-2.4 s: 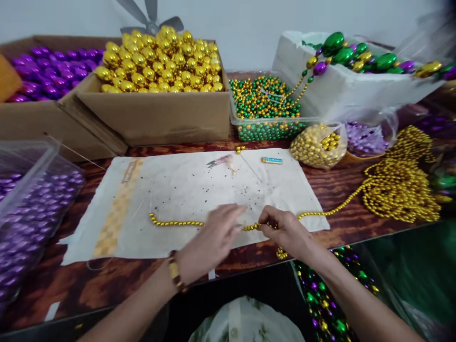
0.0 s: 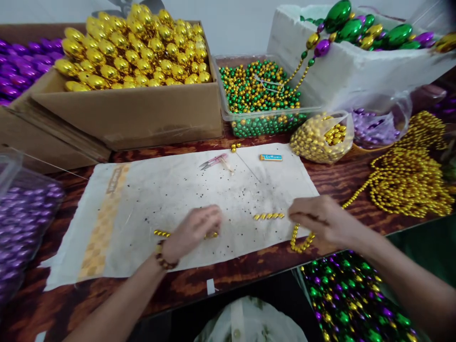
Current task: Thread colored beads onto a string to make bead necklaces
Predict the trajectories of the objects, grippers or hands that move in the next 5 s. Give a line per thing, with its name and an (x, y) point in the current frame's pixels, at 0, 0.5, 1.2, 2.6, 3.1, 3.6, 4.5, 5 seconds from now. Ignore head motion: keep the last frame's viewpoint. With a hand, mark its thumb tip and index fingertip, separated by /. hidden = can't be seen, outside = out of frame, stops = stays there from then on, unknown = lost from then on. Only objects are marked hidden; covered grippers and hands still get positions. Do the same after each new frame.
short gold bead strand: (208, 235) (195, 238) (195, 238) (195, 238) (195, 238) (195, 238) (153, 220) (115, 216)
long gold bead strand: (406, 179) (402, 175) (403, 174) (408, 174) (413, 174) (416, 175) stops
thin white string: (239, 219) (267, 208) (255, 221) (296, 228) (229, 217) (240, 204) (229, 184) (222, 190)
left hand: (225, 217)/(225, 235) (259, 212)/(266, 195) (239, 216)/(243, 225) (285, 223)/(292, 235) (208, 218)/(213, 221) (215, 211)/(221, 218) (150, 224)/(156, 224) (141, 233)/(143, 222)
right hand: (291, 220)/(294, 230) (283, 210)/(280, 217) (302, 218)/(305, 227) (313, 220)/(310, 227) unknown

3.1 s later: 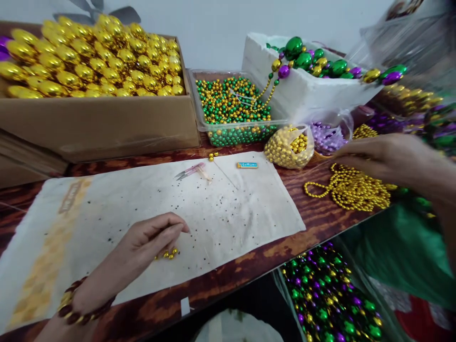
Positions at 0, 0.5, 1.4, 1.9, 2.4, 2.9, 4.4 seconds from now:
short gold bead strand: (168, 254) (168, 254) (121, 238) (71, 239) (69, 245) stops
thin white string: (203, 228) (216, 214) (204, 194) (196, 201) (221, 181) (226, 192) (217, 205)
left hand: (180, 231)/(187, 234) (187, 224)/(194, 230) (114, 245)/(122, 244) (104, 256)/(107, 243) (220, 195)/(226, 198) (204, 204)/(212, 203) (199, 211)/(204, 208)

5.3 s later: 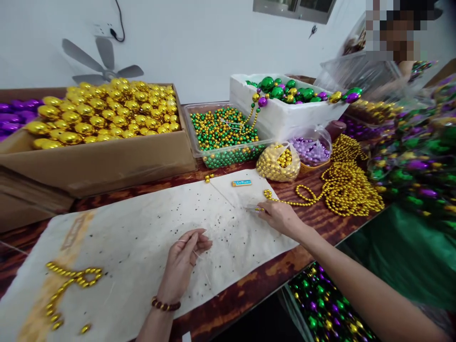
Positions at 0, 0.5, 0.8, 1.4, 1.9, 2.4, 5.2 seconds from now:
pink thread snips: (258, 210) (255, 208) (257, 207) (227, 227) (199, 249) (176, 250) (247, 191)
thin white string: (221, 225) (220, 224) (212, 223) (189, 245) (160, 281) (155, 289) hidden
left hand: (198, 236)/(204, 231) (197, 235)/(204, 231) (196, 234)/(200, 227) (176, 249)/(180, 246) (158, 274)/(161, 276) (153, 279)/(158, 279) unknown
right hand: (260, 212)/(261, 212) (257, 210)/(261, 216) (259, 213)/(259, 213) (228, 230)/(225, 225) (201, 251)/(196, 244) (176, 254)/(174, 249) (247, 188)/(246, 186)

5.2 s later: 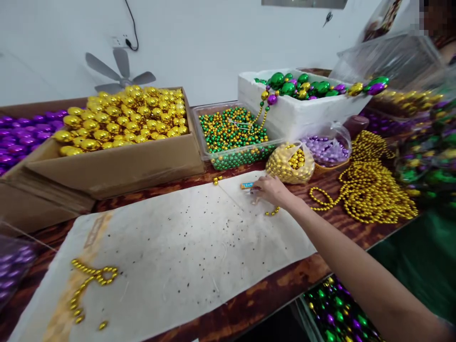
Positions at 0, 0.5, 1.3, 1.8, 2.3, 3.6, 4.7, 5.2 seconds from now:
long beading needle: (231, 199) (230, 195) (240, 239) (175, 297) (174, 298) (244, 258) (243, 220) (242, 220)
thin white string: hidden hidden (164, 260) (129, 293) (88, 321) (223, 278) (205, 274) (202, 287)
right hand: (257, 190)/(255, 188) (242, 206)/(243, 205) (244, 242)/(243, 248) (172, 296)/(176, 297) (176, 300)/(175, 302) (249, 266)/(248, 270) (245, 223)/(243, 224) (245, 223)/(245, 224)

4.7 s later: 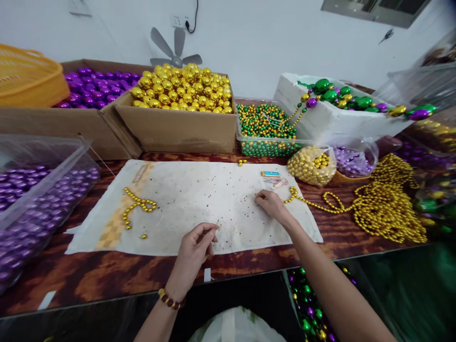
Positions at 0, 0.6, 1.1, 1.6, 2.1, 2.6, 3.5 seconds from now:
long beading needle: (257, 198) (258, 196) outside (204, 254) (253, 214) (258, 218) (243, 237)
thin white string: (222, 224) (218, 233) outside (118, 244) (231, 226) (233, 224) (236, 241)
left hand: (218, 230)/(218, 230) (213, 238)/(215, 239) unknown
right hand: (259, 199)/(257, 201) (261, 198)/(259, 200) outside (204, 257)/(201, 262) (255, 218)/(252, 221) (260, 213)/(255, 210) (248, 241)/(245, 249)

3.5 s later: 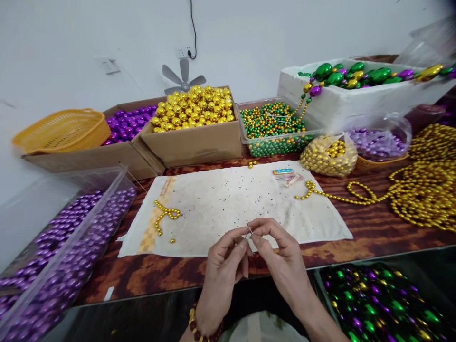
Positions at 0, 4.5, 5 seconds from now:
short gold bead strand: (165, 213) (178, 206) (185, 201)
long beading needle: (252, 233) (383, 203) outside
thin white string: (246, 237) (292, 214) (349, 240)
left hand: (246, 240)/(249, 227) (205, 226)/(208, 230) unknown
right hand: (256, 236)/(254, 243) (419, 197)/(413, 195) outside

